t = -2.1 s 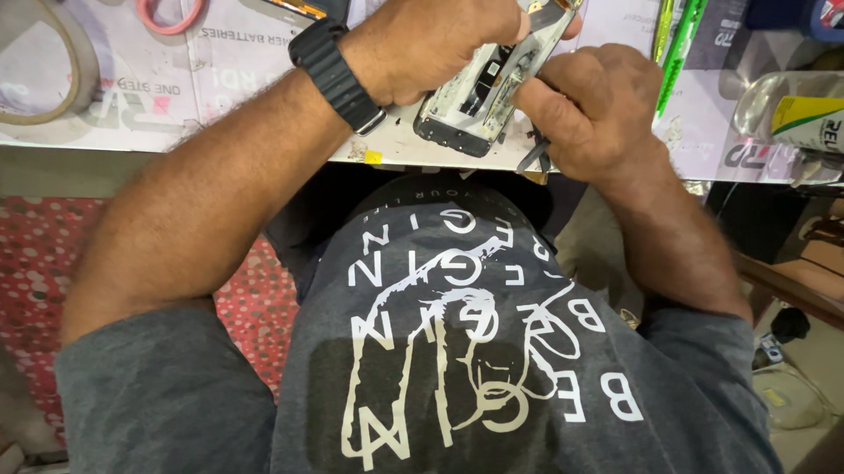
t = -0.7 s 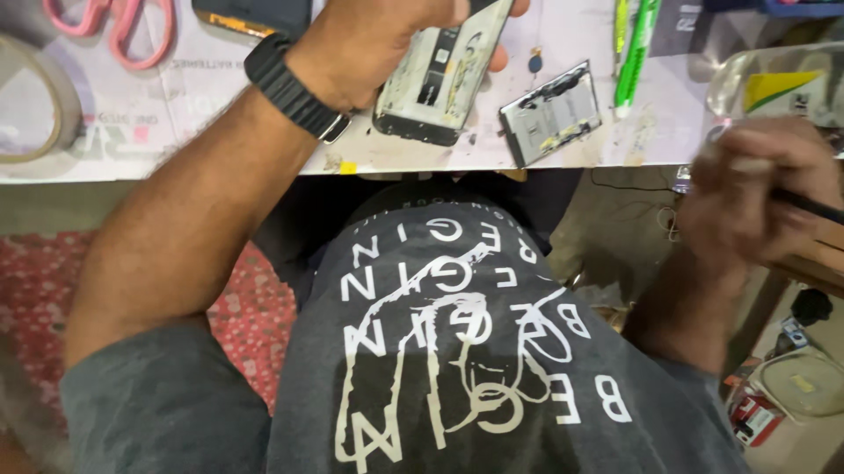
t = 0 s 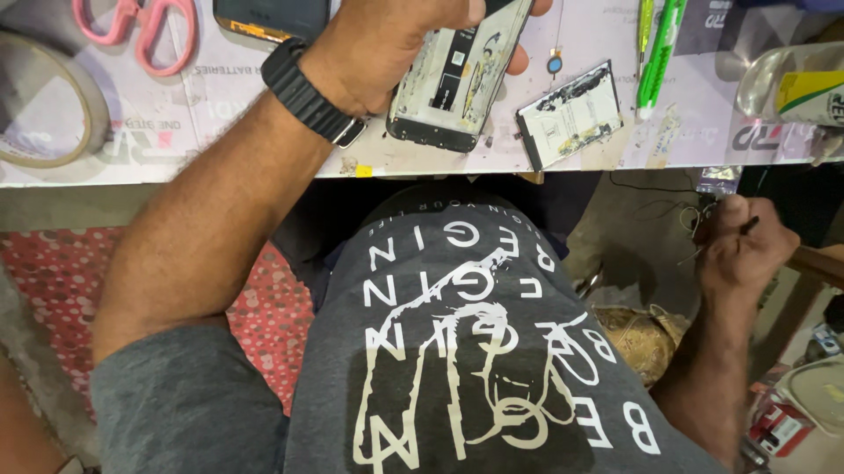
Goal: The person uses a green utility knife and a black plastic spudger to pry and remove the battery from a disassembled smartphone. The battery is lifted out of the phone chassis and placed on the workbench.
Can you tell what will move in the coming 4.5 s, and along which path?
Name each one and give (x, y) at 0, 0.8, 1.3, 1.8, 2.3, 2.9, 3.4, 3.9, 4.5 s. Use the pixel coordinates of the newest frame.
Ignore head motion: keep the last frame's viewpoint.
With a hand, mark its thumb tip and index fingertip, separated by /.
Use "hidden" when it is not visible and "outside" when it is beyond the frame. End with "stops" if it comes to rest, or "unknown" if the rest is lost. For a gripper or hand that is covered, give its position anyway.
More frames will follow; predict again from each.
opened smartphone chassis: (459, 66) (462, 62) (455, 57) (474, 37) outside outside (480, 6) (489, 9) (494, 5)
black plastic spudger: (749, 225) (735, 215) (686, 177) (543, 63) hidden hidden (741, 84) stops
green utility knife: (661, 47) (661, 47) (661, 47) (661, 47) (661, 47) (683, 11) (562, 92) (516, 78) (533, 60)
left hand: (479, 10)/outside (471, 14)/outside outside outside outside outside outside outside outside
right hand: (731, 201)/(719, 231) (705, 209)/(694, 218) (734, 209)/(731, 202) (552, 74)/(560, 51) (624, 59)/(628, 45) (672, 39)/(695, 31) (576, 106)/(583, 61) (524, 106)/(521, 59) (535, 95)/(537, 43)

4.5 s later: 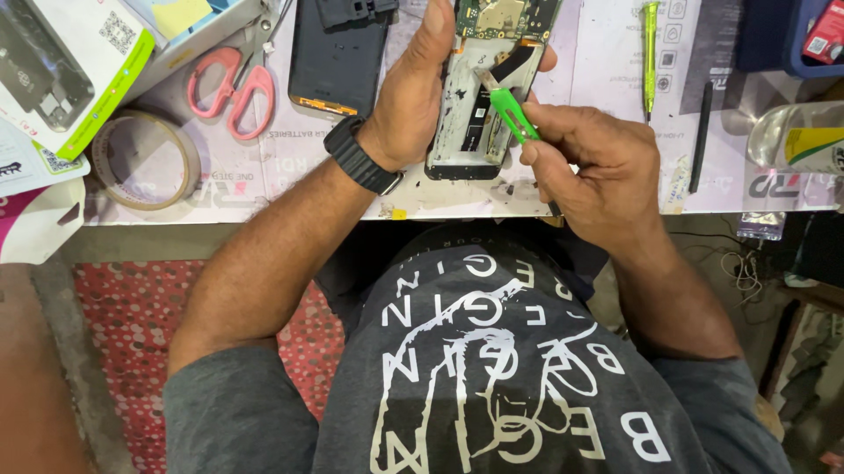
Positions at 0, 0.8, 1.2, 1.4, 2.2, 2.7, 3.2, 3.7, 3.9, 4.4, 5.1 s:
opened smartphone chassis: (488, 82) (490, 91) (492, 89) (493, 90) (491, 92) (475, 86) (485, 84) (472, 81) (469, 84) (468, 83) (465, 98)
green utility knife: (520, 122) (520, 118) (522, 117) (523, 117) (520, 123) (627, 99) (683, 101) stops
left hand: (425, 13)/(525, 32) (439, 14)/(527, 41) (437, 9)/(530, 50) (444, 13)/(536, 50) (446, 25)/(532, 45) outside/(518, 44) outside/(526, 44) (442, 15)/outside (444, 20)/outside (441, 11)/(493, 14) (457, 28)/(511, 50)
right hand: (530, 148)/(527, 108) (532, 142)/(528, 107) (535, 141)/(531, 107) (534, 142)/(529, 111) (533, 148)/(532, 114) (625, 130)/(642, 99) (577, 118)/(601, 87) (463, 101)/(476, 54) (455, 97)/(463, 53) (455, 98)/(465, 57) (477, 70)/(482, 69)

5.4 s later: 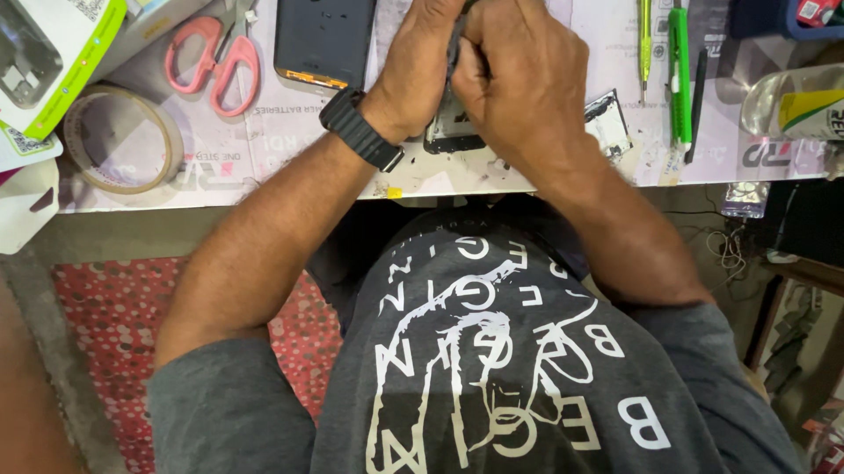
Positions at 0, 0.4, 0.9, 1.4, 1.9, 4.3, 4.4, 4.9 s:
opened smartphone chassis: (455, 86) (466, 64) (509, 65) (509, 64) (487, 46) (484, 36) (485, 45) (490, 59)
left hand: outside outside/(488, 12) (469, 42)/(463, 36) (478, 38)/(484, 22) outside outside outside outside/(534, 0)
right hand: (469, 49)/(481, 38) (507, 57)/(535, 24) (529, 80)/(532, 79) (516, 98)/(535, 93) (510, 97)/(517, 81) (641, 27)/(646, 31) (582, 61)/(588, 65) (549, 72)/(554, 48)

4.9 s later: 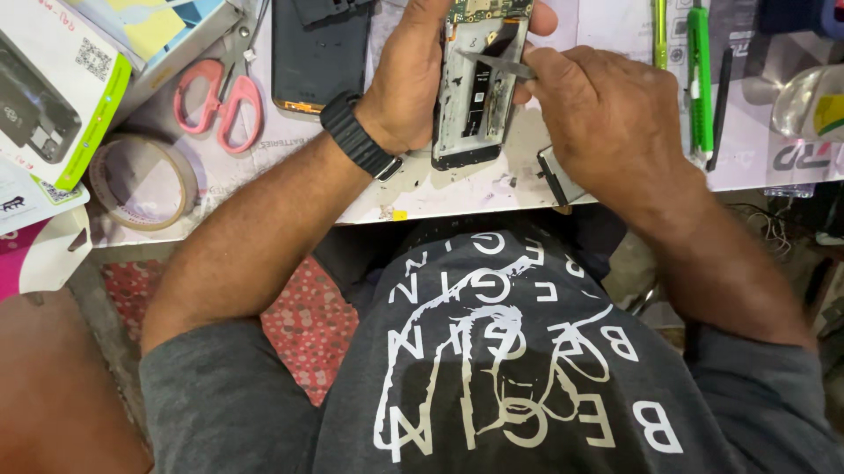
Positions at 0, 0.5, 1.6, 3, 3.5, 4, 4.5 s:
left hand: outside/(521, 12) outside/(526, 20) outside/(526, 13) outside/(519, 4) outside/(531, 30) (456, 2)/(484, 18) outside/(531, 38)
right hand: (540, 80)/(540, 58) (545, 72)/(540, 58) (544, 74)/(538, 58) (540, 57)/(541, 57) (552, 52)/(555, 55) (533, 72)/(535, 69) (536, 81)/(531, 79)

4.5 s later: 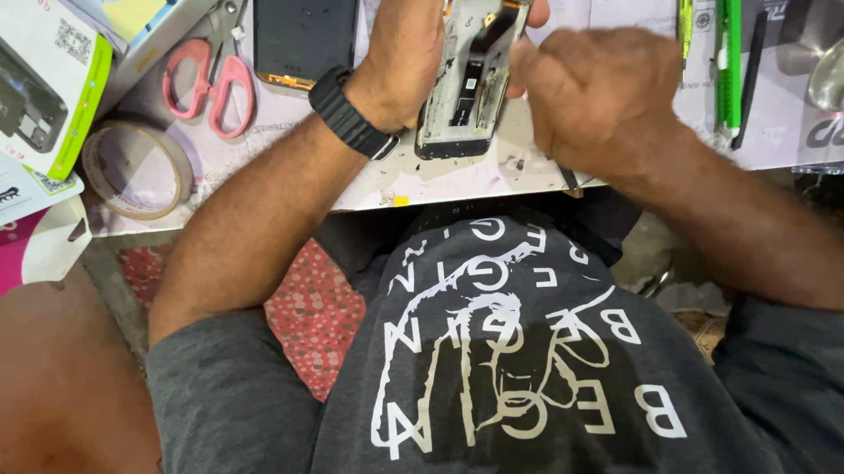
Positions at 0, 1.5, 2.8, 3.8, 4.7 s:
metal tweezers: hidden (487, 53) (490, 73) (491, 79) (483, 80)
left hand: outside/(523, 13) outside/(495, 1) outside/(512, 16) stops
right hand: (528, 59)/(522, 58) (527, 66)/(519, 56) (515, 76)/(518, 68) (506, 84)/(519, 90) (491, 82)/(503, 85)

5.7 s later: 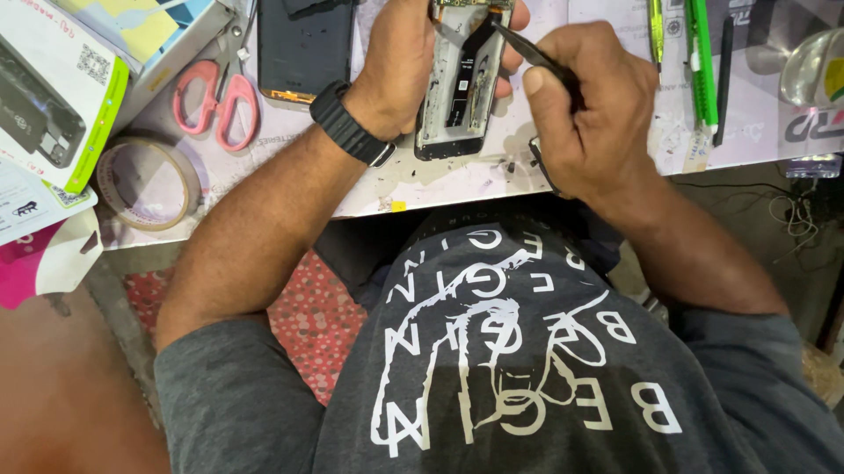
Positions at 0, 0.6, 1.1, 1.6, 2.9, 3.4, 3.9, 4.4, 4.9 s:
opened smartphone chassis: (463, 66) (456, 68) (451, 71) (463, 52) hidden (451, 97) (461, 85) (463, 64) (460, 51)
metal tweezers: (538, 57) (460, 78) (447, 90) hidden (554, 219) (499, 265) (469, 222) (474, 146) (481, 50)
left hand: outside/(508, 9) outside outside outside/(507, 11) unknown
right hand: (535, 66)/(542, 69) (471, 63)/(466, 51) (468, 41)/(461, 41) unknown

